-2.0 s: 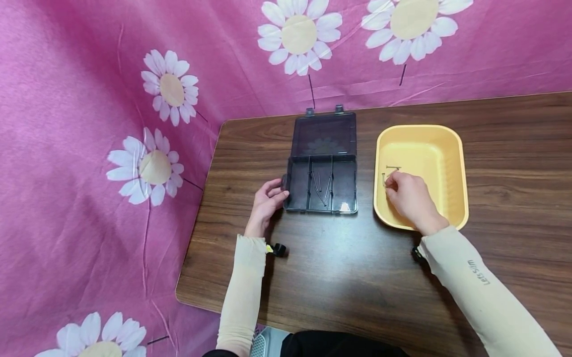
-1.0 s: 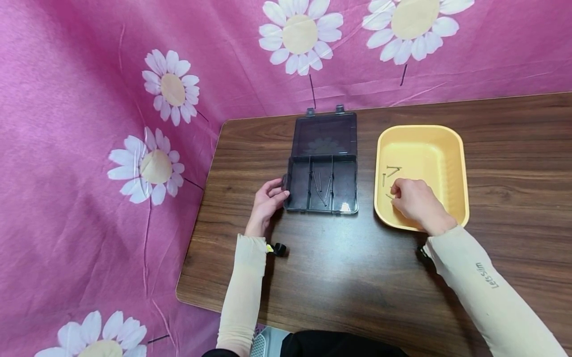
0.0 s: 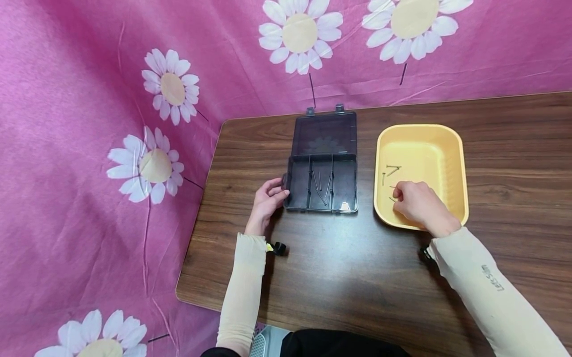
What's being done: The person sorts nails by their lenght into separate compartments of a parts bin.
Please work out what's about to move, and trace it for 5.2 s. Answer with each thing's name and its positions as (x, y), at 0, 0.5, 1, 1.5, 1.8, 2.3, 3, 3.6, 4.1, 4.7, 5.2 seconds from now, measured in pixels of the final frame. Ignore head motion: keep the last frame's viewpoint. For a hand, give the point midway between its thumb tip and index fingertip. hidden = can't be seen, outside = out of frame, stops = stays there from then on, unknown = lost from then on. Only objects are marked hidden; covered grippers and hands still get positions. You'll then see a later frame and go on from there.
short metal nail: (394, 199) (399, 197) (409, 192) (421, 187) (421, 184) (417, 179) (399, 172) (379, 174) (363, 179) (352, 183) (348, 184)
right hand: (408, 202) (410, 199) (421, 192) (433, 185) (430, 183) (428, 176) (408, 172) (387, 176) (371, 180) (360, 183) (357, 185)

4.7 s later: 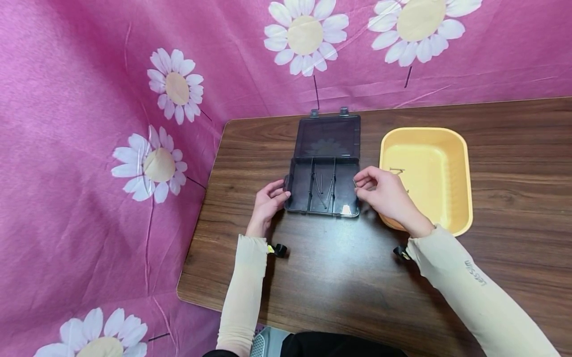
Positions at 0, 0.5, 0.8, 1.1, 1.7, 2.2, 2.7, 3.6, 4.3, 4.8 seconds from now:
short metal nail: (356, 185) (351, 187) (349, 188) (347, 191) (349, 198) stops
right hand: (364, 186) (360, 188) (358, 189) (357, 190) (357, 186) (372, 174) (406, 163) (417, 182) (412, 190) (411, 193)

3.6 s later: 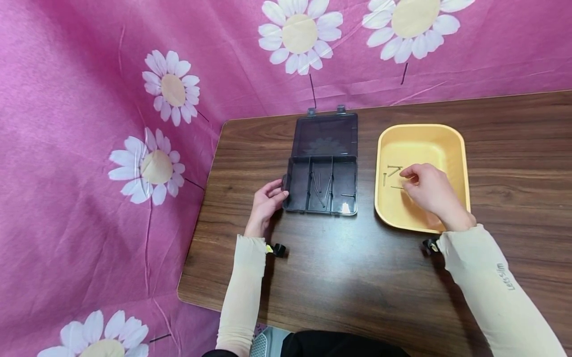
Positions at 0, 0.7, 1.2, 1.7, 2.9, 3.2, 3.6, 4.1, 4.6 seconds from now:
short metal nail: (398, 187) (398, 187) (395, 190) (395, 195) (399, 194) (399, 191) (397, 186) (397, 177) (395, 170)
right hand: (414, 179) (409, 187) (409, 191) (410, 194) (411, 196) (411, 194) (410, 189) (409, 180) (407, 172)

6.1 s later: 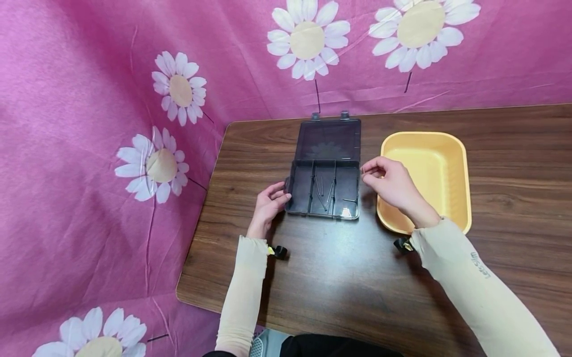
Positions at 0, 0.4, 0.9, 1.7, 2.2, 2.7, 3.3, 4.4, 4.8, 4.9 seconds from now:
short metal nail: (362, 174) (355, 176) (349, 178) (346, 182) (345, 185) (345, 195) stops
right hand: (371, 174) (364, 176) (360, 179) (355, 184) (355, 184) (356, 182) (361, 177) (400, 154) (406, 159) (407, 162)

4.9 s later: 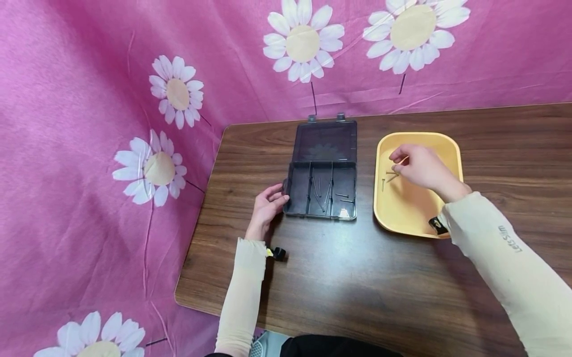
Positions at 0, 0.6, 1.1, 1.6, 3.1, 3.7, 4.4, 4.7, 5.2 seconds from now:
short metal nail: (391, 173) (391, 173) (388, 173) (388, 178) (394, 171) (396, 164) (386, 157) (379, 156) (366, 158)
right hand: (402, 162) (400, 170) (397, 171) (401, 175) (403, 170) (404, 164) (394, 156) (386, 154) (374, 156)

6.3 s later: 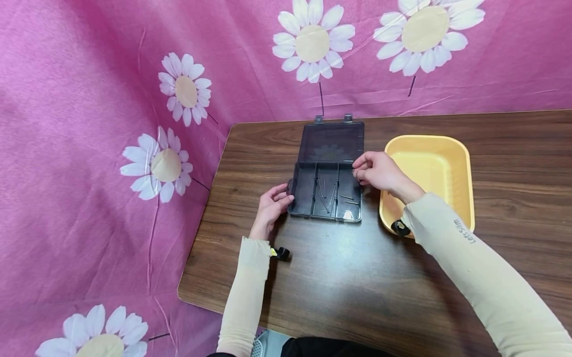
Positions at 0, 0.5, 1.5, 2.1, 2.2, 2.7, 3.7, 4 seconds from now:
short metal nail: (354, 172) (346, 199) stops
right hand: (362, 171) (364, 172) (381, 158) (408, 153) (410, 154) (413, 172) (414, 190) (415, 191)

